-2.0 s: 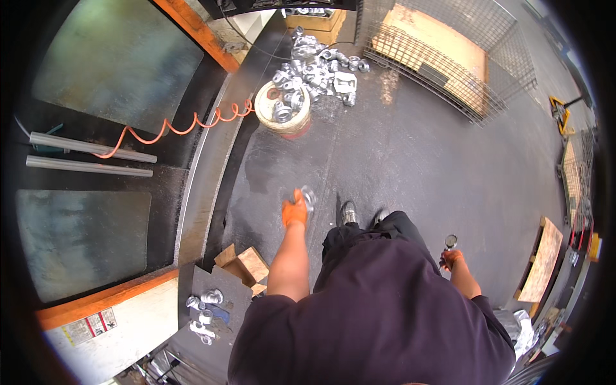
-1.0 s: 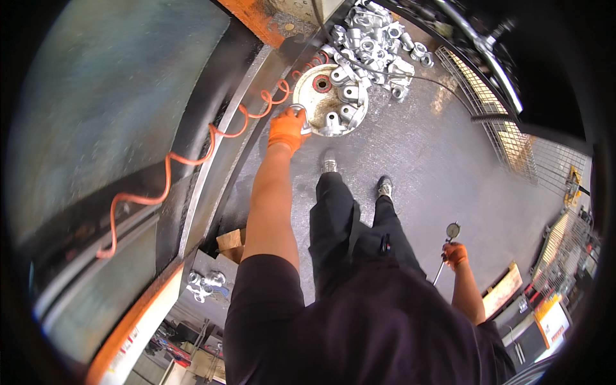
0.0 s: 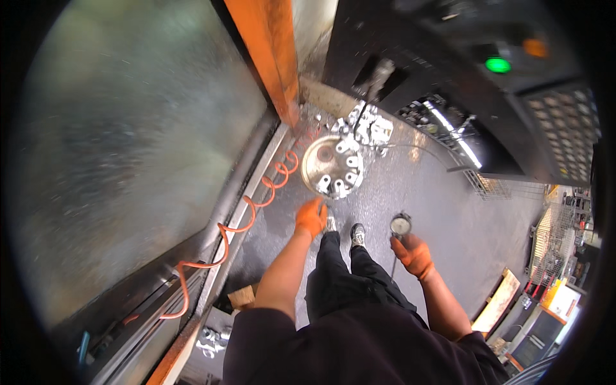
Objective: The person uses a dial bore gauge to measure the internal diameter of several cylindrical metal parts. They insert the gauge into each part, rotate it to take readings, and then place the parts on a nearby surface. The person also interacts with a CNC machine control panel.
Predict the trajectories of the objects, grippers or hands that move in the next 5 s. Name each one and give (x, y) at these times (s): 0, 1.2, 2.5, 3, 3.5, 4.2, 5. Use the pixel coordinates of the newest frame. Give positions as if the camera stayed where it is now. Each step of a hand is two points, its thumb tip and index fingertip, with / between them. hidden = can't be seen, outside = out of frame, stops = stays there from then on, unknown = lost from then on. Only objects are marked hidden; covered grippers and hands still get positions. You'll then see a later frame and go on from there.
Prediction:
black sliding CNC door with window: (135, 159) (135, 159) (135, 159) (135, 159) (135, 159) (135, 159) (190, 52)

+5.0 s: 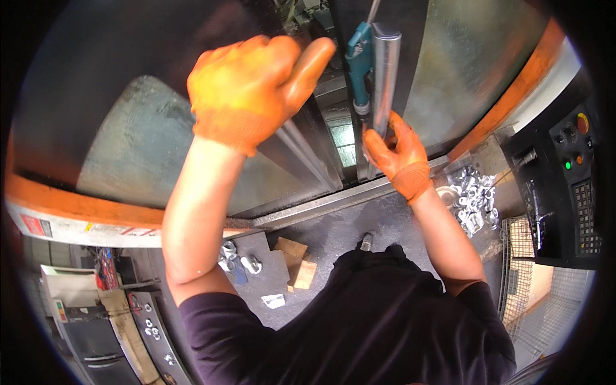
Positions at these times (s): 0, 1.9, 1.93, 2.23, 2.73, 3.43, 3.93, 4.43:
black sliding CNC door with window: (457, 77) (457, 68) (453, 66) (426, 49) (534, 161) stops
left hand: (313, 54)/(280, 71) (265, 58)/(276, 59) (273, 56)/(282, 52) (339, 45)/(348, 15) (320, 48)/(323, 27) (432, 172)/(437, 150) (407, 242)/(410, 233) (482, 321)/(477, 316)
right hand: (372, 137)/(381, 122) (367, 132)/(378, 132) (364, 133)/(375, 132) (343, 140)/(353, 119) (348, 155)/(357, 126) (396, 333)/(397, 334) (344, 334)/(344, 334) (408, 357)/(399, 353)

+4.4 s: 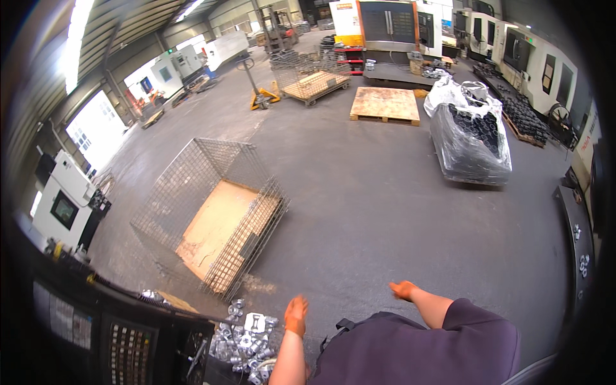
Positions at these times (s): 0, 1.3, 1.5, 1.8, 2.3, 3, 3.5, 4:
orange work glove: hidden (418, 181) (375, 163) (327, 145) (287, 177) (266, 204) (256, 212) (255, 208)
left hand: (297, 299)/(299, 297) (317, 208)/(313, 209) (320, 212)/(320, 216) (308, 182)/(310, 187) (317, 197)/(315, 201) (317, 211)/(315, 214) (308, 218)/(306, 220) (310, 215)/(311, 218)
right hand: (389, 289)/(394, 292) (408, 168)/(411, 170) (382, 165)/(386, 166) (328, 139)/(331, 138) (278, 169)/(283, 169) (251, 200)/(257, 200) (247, 208)/(252, 208) (248, 205)/(249, 205)

